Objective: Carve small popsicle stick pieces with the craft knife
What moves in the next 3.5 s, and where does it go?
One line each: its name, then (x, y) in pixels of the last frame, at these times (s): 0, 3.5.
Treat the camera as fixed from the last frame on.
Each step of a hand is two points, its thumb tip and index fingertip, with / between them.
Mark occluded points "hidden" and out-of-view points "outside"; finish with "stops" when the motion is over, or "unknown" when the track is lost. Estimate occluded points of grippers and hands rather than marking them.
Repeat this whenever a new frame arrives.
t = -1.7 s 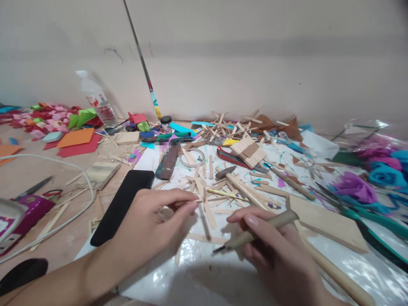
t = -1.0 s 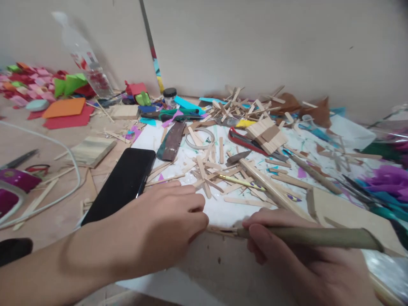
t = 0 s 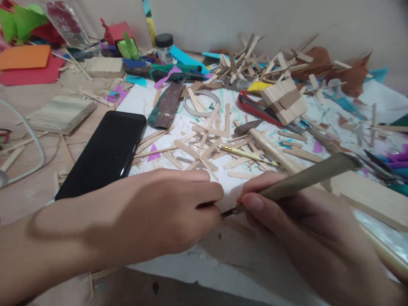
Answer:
craft knife with wooden handle: (290, 184) (254, 176)
wooden popsicle stick: (231, 218) (231, 237)
left hand: (196, 207)/(192, 226) (215, 215)/(201, 233)
right hand: (236, 187)/(241, 208) (212, 186)/(242, 211)

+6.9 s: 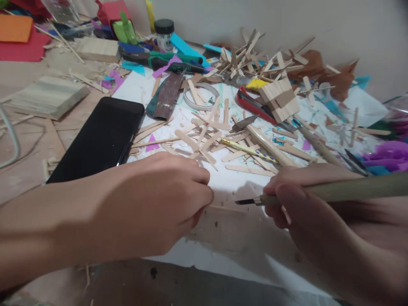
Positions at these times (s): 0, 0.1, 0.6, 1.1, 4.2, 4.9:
craft knife with wooden handle: (325, 192) (318, 194) (294, 178) (294, 184) (312, 194) (304, 227)
wooden popsicle stick: (220, 210) (221, 208) (221, 211) (222, 212) (230, 212) hidden
left hand: (192, 208)/(186, 218) (192, 202)/(188, 213) (188, 202)/(194, 220) (184, 204)/(196, 223) (188, 207)/(180, 222) (181, 209)/(183, 221)
right hand: (267, 182)/(266, 196) (257, 186)/(262, 200) (234, 185)/(241, 200) (230, 194)/(235, 212) (257, 188)/(258, 197) (247, 208)/(243, 203)

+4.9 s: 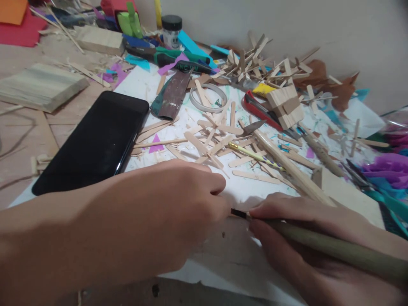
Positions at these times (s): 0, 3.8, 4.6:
craft knife with wooden handle: (322, 244) (318, 208) (332, 233)
left hand: (185, 217)/(186, 230) (213, 207)/(198, 227) (195, 204)/(200, 227)
right hand: (257, 219)/(252, 213) (233, 217)/(226, 234) (278, 211)/(285, 216)

